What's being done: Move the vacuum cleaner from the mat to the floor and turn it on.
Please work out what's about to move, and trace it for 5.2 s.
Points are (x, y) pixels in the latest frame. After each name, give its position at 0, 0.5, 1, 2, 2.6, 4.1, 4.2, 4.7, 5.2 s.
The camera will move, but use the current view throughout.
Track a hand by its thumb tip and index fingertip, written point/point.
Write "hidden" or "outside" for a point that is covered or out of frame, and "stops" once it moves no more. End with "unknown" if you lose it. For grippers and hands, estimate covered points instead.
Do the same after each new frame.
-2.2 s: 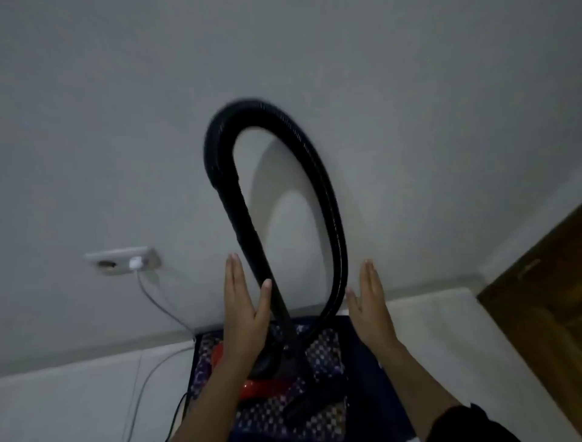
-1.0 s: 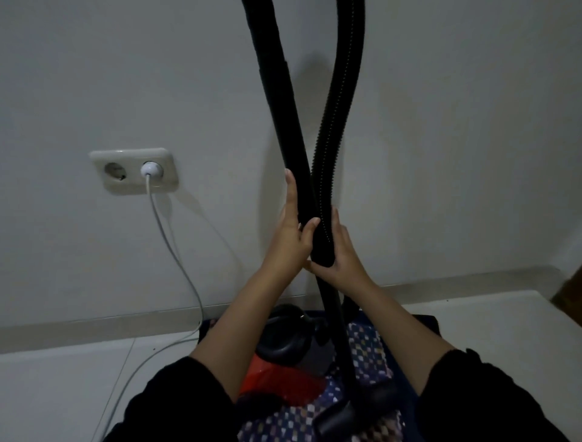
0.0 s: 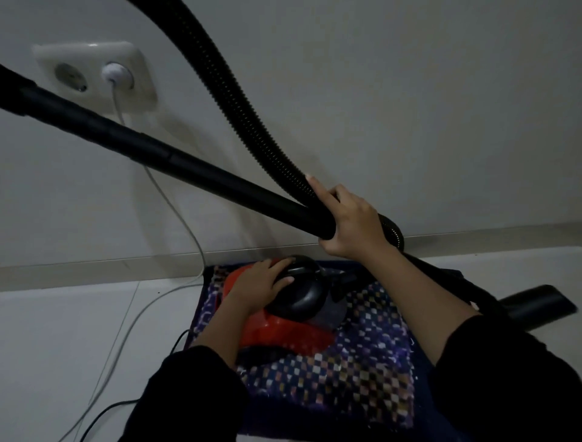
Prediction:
red vacuum cleaner canister: (286, 312) (278, 355) outside hidden hidden outside outside outside outside
left hand: (290, 275)/(290, 254) (307, 318)/(319, 287) unknown
right hand: (319, 236)/(309, 175) (325, 256)/(316, 174) unknown

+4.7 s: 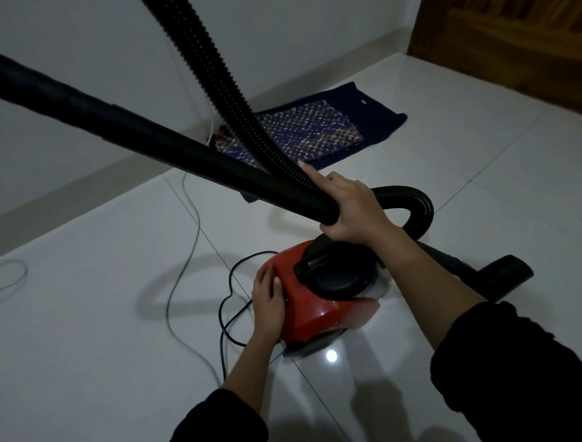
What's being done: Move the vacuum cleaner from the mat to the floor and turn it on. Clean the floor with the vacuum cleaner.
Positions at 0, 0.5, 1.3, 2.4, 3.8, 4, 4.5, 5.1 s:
black vacuum wand with hose: (296, 197) (296, 199) (297, 188) (289, 158) outside outside (557, 368) outside
left hand: (276, 274)/(274, 261) (279, 279)/(261, 266) (279, 278)/(265, 266) (245, 122)/(279, 93) unknown
right hand: (321, 220)/(304, 160) (318, 220)/(301, 161) (314, 213)/(301, 149) (323, 197)/(326, 130) (541, 269)/(538, 295) (539, 269)/(550, 307) (522, 310)/(536, 344) (496, 431)/(509, 441)

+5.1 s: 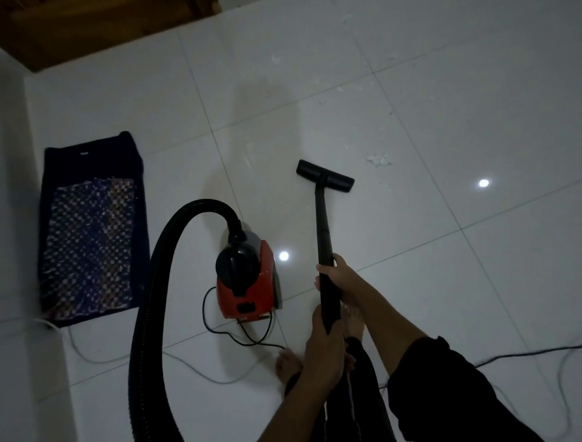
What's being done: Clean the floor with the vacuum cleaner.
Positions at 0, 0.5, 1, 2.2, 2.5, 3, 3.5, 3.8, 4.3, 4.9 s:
black vacuum wand with hose: (327, 278) (336, 255) (335, 222) (302, 105) (304, 79) (292, 60) (246, 66) (229, 63) (245, 57) (300, 40)
left hand: (339, 320)/(331, 299) (359, 285)/(349, 269) (357, 241)/(351, 232) (316, 105)/(311, 108) (318, 74)/(313, 78) (305, 51)/(303, 53) (259, 61)/(263, 60) (238, 58)/(238, 58) (252, 49)/(254, 53) (307, 28)/(305, 34)
right hand: (315, 270)/(321, 260) (321, 251)/(324, 238) (322, 223)/(326, 211) (292, 108)/(292, 110) (294, 86)/(294, 88) (283, 68)/(286, 70) (238, 74)/(246, 74) (222, 71)/(229, 70) (241, 67)/(248, 67) (293, 55)/(302, 55)

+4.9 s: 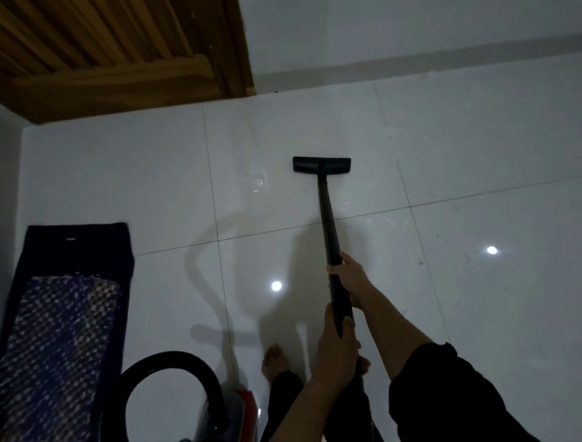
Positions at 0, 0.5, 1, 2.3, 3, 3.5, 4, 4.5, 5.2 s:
black vacuum wand with hose: (336, 273) (371, 229) (390, 185) (385, 128) (393, 140) (409, 161) (418, 182) (428, 201) (417, 239)
left hand: (349, 315)/(345, 299) (390, 258)/(382, 249) (416, 215)/(404, 200) (392, 143)/(385, 136) (402, 152)/(393, 143) (421, 178)/(411, 168) (436, 204)/(423, 188) (448, 231)/(433, 211) (443, 287)/(425, 263)
right hand: (325, 271)/(336, 255) (357, 226)/(366, 214) (374, 184)/(384, 173) (375, 120)/(380, 121) (383, 134)/(384, 134) (396, 156)/(396, 155) (404, 176)/(403, 174) (410, 193)/(411, 190) (400, 230)/(404, 221)

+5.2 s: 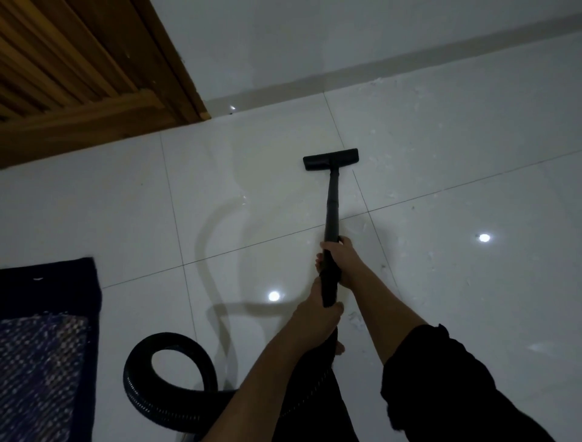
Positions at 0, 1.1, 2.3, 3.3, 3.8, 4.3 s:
black vacuum wand with hose: (330, 255) (328, 312) (317, 368) outside outside outside
left hand: (340, 303)/(333, 278) (336, 382)/(328, 327) outside/(320, 384) outside outside outside
right hand: (318, 246)/(328, 236) (316, 294)/(320, 286) (303, 346)/(308, 335) (288, 417)/(296, 409) outside/(313, 436) outside

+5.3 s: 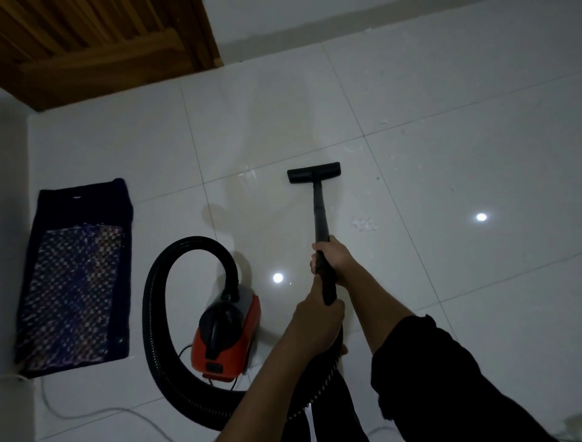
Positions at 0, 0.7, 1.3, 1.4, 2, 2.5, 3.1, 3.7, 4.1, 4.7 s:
black vacuum wand with hose: (324, 257) (319, 195) (327, 226) (324, 241) (312, 316) (304, 343) (293, 385) (304, 434) outside outside
left hand: (339, 300)/(331, 270) (333, 219)/(323, 200) (341, 257)/(332, 228) (337, 278)/(328, 246) (312, 376)/(314, 326) (306, 412)/(306, 360) outside/(298, 410) outside outside outside
right hand: (312, 250)/(316, 244) (307, 193)/(311, 188) (315, 220)/(319, 215) (312, 236)/(318, 231) (305, 295)/(310, 291) (298, 321)/(303, 316) (287, 360)/(291, 351) (294, 402)/(297, 390) (280, 423)/(284, 412) outside

